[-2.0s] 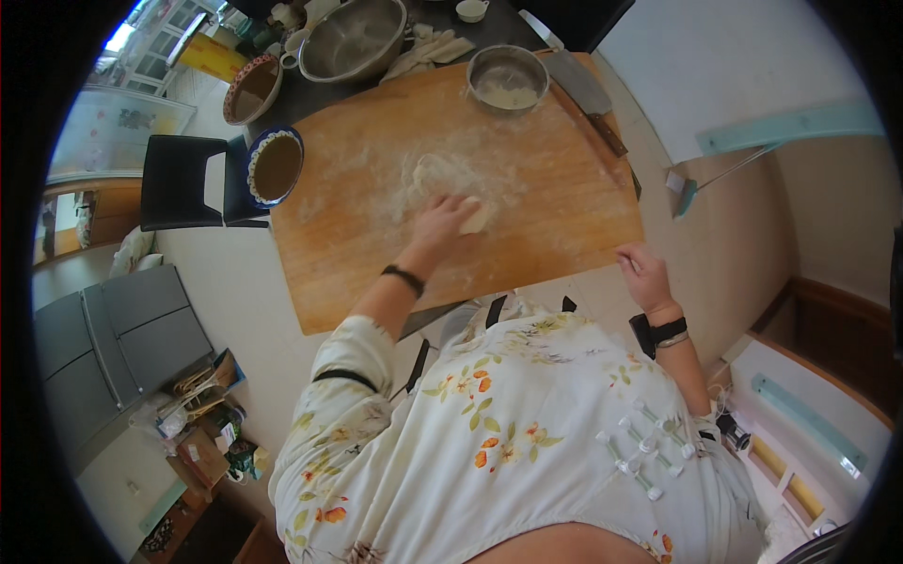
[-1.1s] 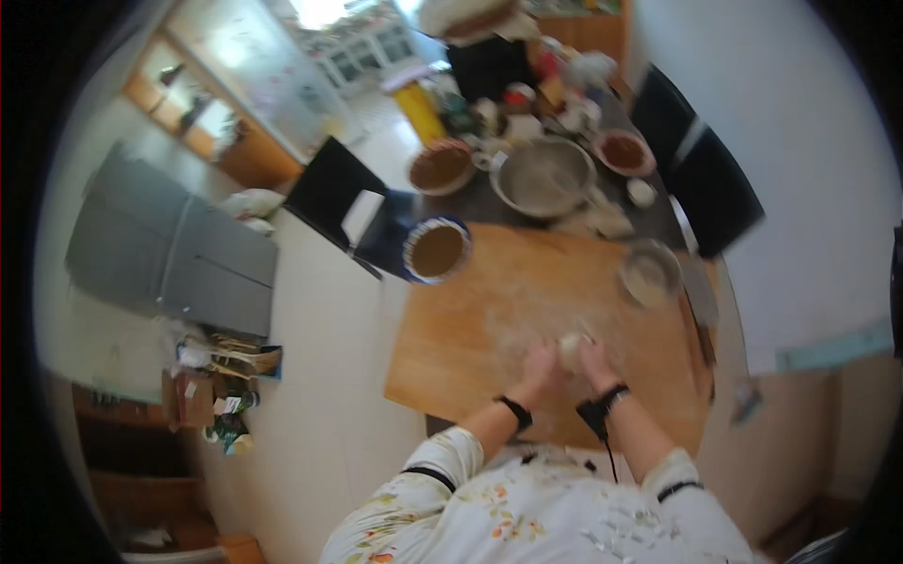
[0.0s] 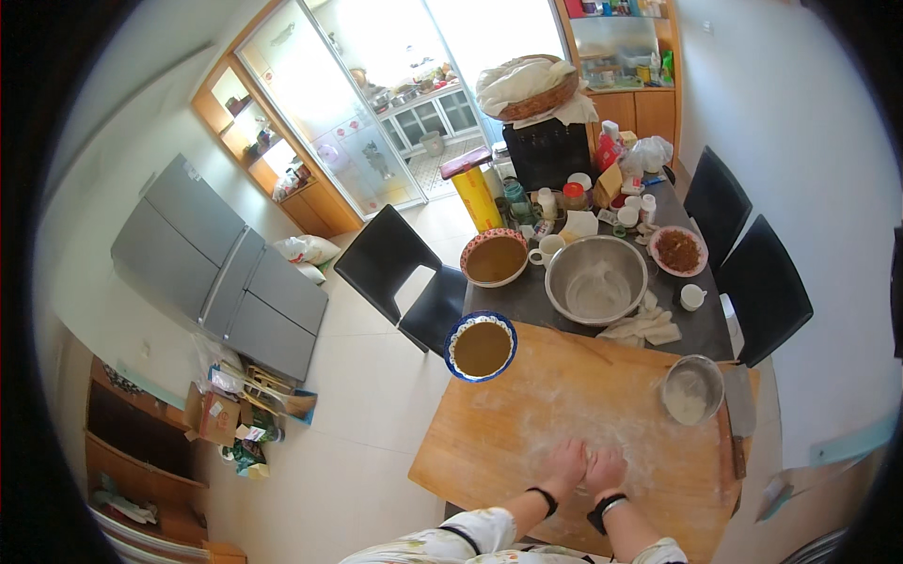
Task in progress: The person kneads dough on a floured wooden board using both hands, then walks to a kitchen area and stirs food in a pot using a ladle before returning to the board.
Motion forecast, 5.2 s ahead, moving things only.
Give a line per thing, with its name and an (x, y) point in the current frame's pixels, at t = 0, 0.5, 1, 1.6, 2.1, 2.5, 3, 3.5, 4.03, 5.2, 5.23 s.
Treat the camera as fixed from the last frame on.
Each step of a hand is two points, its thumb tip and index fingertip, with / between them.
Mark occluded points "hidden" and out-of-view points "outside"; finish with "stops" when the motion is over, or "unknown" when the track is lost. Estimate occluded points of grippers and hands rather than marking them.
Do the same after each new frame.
lump of white dough: (586, 465) (585, 484) (591, 466) (596, 471) (601, 464) (601, 464) (601, 464) (601, 464) hidden hidden hidden
left hand: (584, 445)/(581, 444) (586, 462)/(585, 455) (579, 429)/(585, 424) (579, 503)/(589, 478) (328, 406)/(334, 405) (291, 425)/(294, 426) (276, 410)/(277, 414) (278, 296)/(278, 298) (310, 257)/(310, 262) (372, 184)/(371, 189) (375, 182)/(375, 187)
right hand: (592, 455)/(597, 455) (591, 467)/(594, 469) (609, 441)/(606, 428) (599, 505)/(625, 454) (527, 472)/(543, 454) (405, 370)/(405, 354) (349, 332)/(355, 331) (349, 300)/(355, 301) (389, 241)/(396, 244) (459, 128)/(462, 129) (460, 121)/(463, 122)

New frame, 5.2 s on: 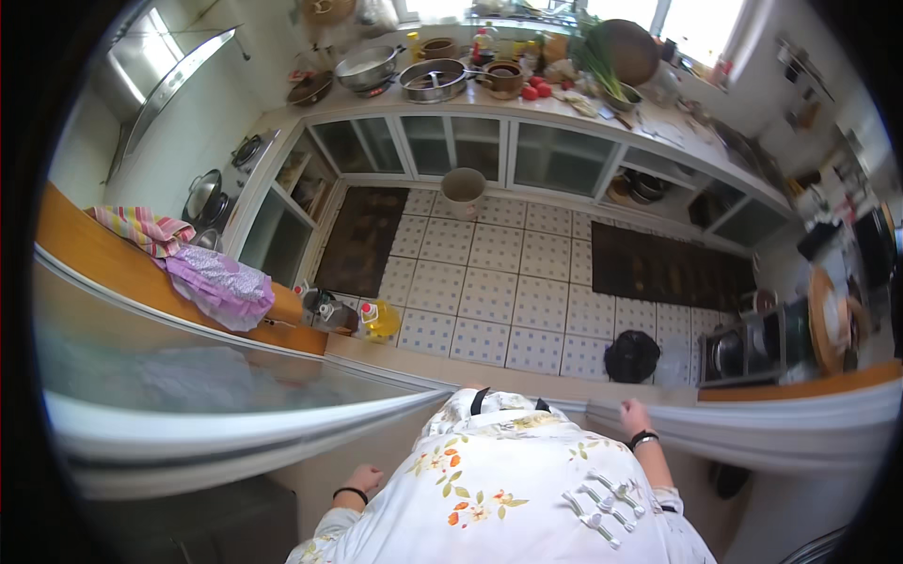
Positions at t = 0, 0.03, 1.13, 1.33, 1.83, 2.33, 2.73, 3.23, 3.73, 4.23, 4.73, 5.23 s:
long steel ladle: (435, 80) (435, 80) (435, 80) (435, 80) (428, 75) (362, 34) (361, 45) (370, 57) (350, 41) (357, 47) (366, 56) (354, 61)
left hand: (374, 478)/(372, 477) (382, 478)/(380, 477) (379, 291)/(376, 296) (352, 257)/(350, 262) (313, 218)/(313, 222) (308, 177)/(308, 180) (299, 192)/(300, 197) (308, 182)/(309, 187) (304, 209)/(304, 214) (307, 182)/(307, 187) (305, 178)/(305, 183) (307, 193)/(308, 198)
right hand: (612, 414)/(613, 412) (621, 388)/(621, 386) (449, 123)/(446, 113) (427, 94)/(430, 78) (436, 93)/(442, 85) (380, 32)/(377, 31) (382, 36)/(379, 42) (388, 62)/(383, 61) (372, 41)/(366, 41) (378, 40)/(374, 46) (386, 62)/(380, 61) (376, 64)/(370, 64)

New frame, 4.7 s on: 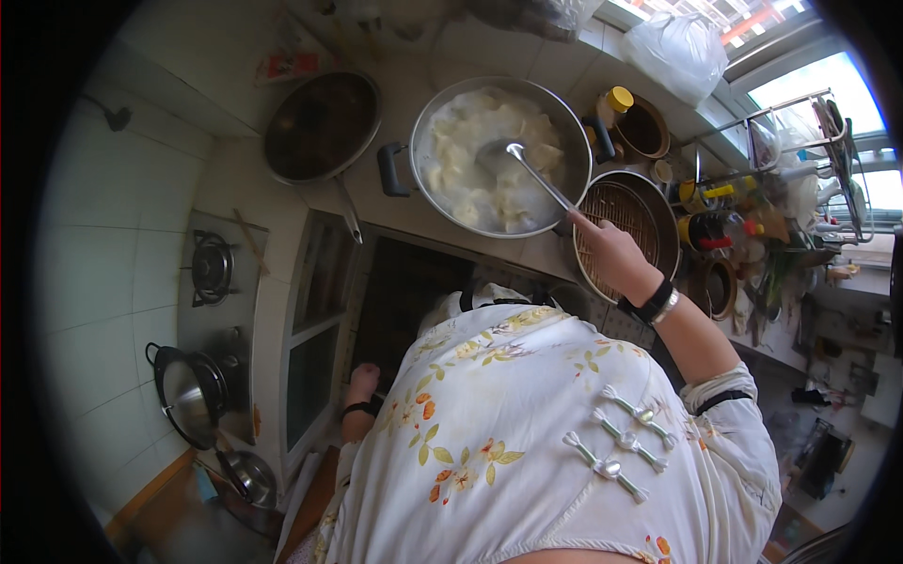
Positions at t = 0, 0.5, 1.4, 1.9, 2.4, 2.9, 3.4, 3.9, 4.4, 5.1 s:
long steel ladle: (540, 179) (509, 190) (540, 165) (523, 216) (613, 181) (637, 235) (636, 252) (636, 280) (636, 280) hidden
left hand: (379, 369)/(376, 367) (376, 368)/(375, 366) (375, 360)/(373, 358) (371, 374)/(368, 371) (367, 358)/(366, 358) (369, 346)/(364, 344) (372, 330)/(366, 325) (447, 305)/(446, 291) (589, 378)/(586, 367) (658, 486)/(657, 483)
right hand: (593, 244)/(574, 212) (571, 239)/(548, 214) (589, 226)/(569, 194) (591, 264)/(566, 242) (647, 279)/(649, 237) (644, 323)/(629, 304) (626, 312)/(637, 293) (610, 398)/(628, 386) (555, 505)/(559, 502) (564, 548)/(561, 546)

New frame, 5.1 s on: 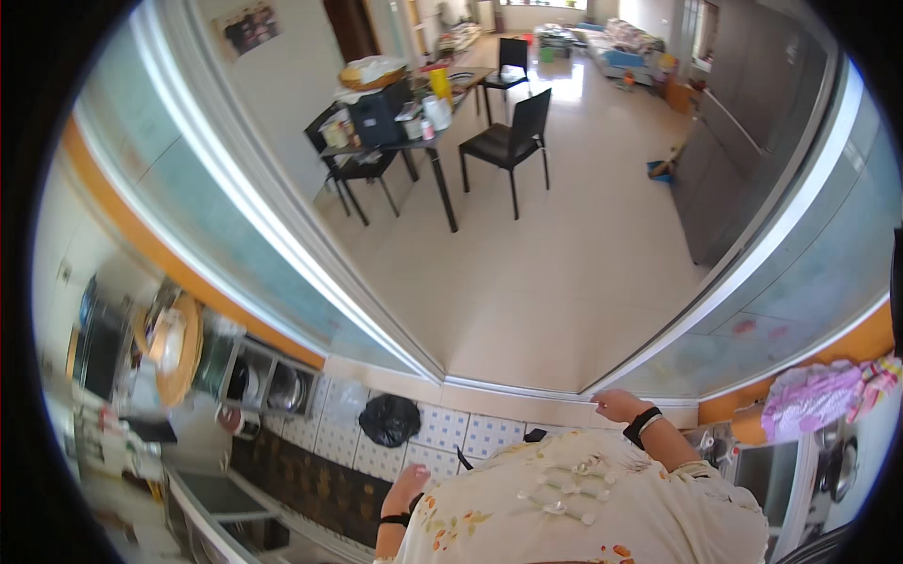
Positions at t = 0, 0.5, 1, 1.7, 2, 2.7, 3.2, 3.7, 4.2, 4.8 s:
left hand: (430, 475)/(427, 472) (460, 281)/(460, 279) (443, 221)/(442, 228) (569, 84)/(570, 86) (567, 64)/(567, 65) (583, 58)/(582, 60) (565, 45)/(564, 47) (544, 33)/(542, 34) (518, 28)/(517, 29) (493, 26)/(492, 27)
right hand: (600, 406)/(595, 399) (580, 327)/(579, 322) (599, 293)/(597, 299) (641, 229)/(641, 235) (660, 187)/(661, 192) (648, 128)/(649, 133) (637, 98)/(637, 101) (605, 77)/(606, 80) (585, 66)/(586, 69) (520, 44)/(519, 46)

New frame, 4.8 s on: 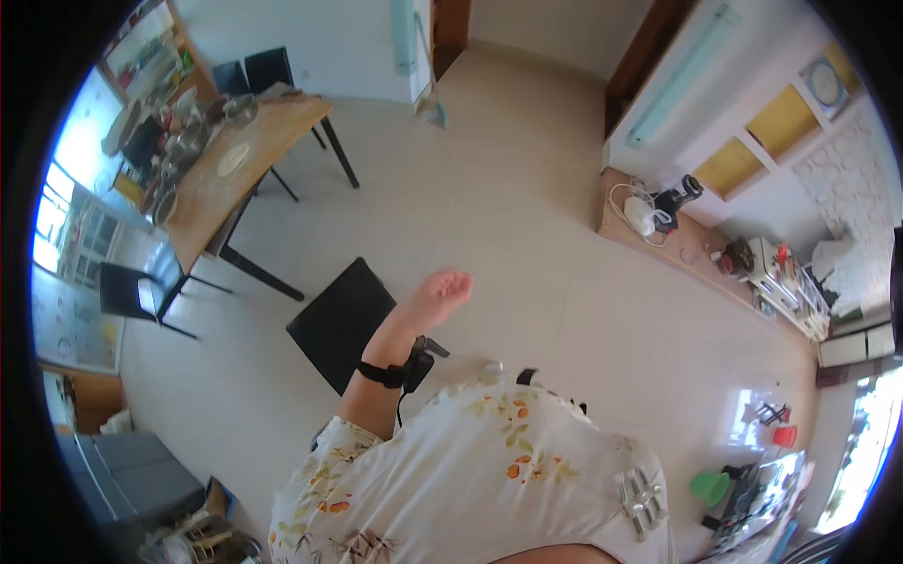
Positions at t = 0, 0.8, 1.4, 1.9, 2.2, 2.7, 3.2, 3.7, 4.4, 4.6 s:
left hand: (465, 293)/(469, 289) (399, 202)/(388, 200) (309, 181)/(301, 188) (244, 158)/(239, 165) (230, 164)/(217, 170) (239, 168)/(230, 174) (240, 164)/(231, 169) (237, 168)/(233, 166) (243, 170)/(235, 168) (248, 176)/(239, 171)
right hand: (612, 431)/(613, 426) (602, 214)/(606, 217) (456, 123)/(454, 127) (281, 115)/(278, 119) (248, 144)/(247, 145) (235, 151)/(235, 148) (224, 151)/(226, 150) (232, 161)/(236, 162) (229, 160)/(232, 162) (234, 167)/(235, 165)

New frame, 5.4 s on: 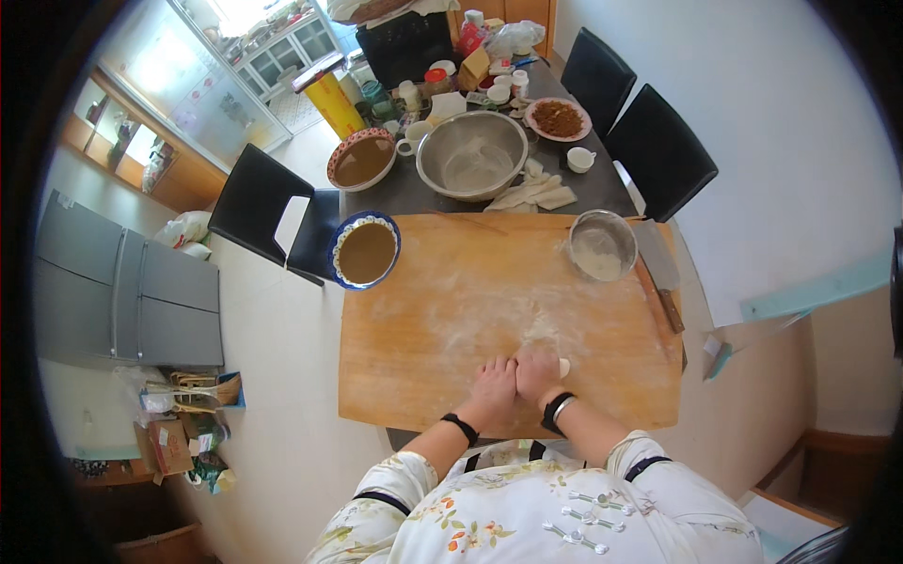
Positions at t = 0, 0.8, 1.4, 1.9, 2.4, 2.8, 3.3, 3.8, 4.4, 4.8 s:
lump of white dough: (536, 372) (535, 360) (524, 379) (514, 374) (519, 363) (524, 370) (526, 359) (527, 348) (535, 366) (524, 388)
left hand: (519, 397)/(512, 364) (535, 379)/(528, 350) (529, 377)/(527, 355) (521, 371)/(513, 338) (514, 347)/(511, 326) (520, 356)/(516, 342) (519, 385)/(515, 359) (522, 346)/(513, 342) (530, 347)/(529, 326) (507, 388)/(498, 354)
right hand: (516, 364)/(516, 362) (537, 336)/(540, 331) (525, 356)/(524, 353) (511, 335)/(509, 337) (516, 321)/(521, 318) (522, 344)/(524, 339) (519, 375)/(522, 368) (549, 309)/(546, 304) (536, 328)/(537, 322) (508, 365)/(506, 357)

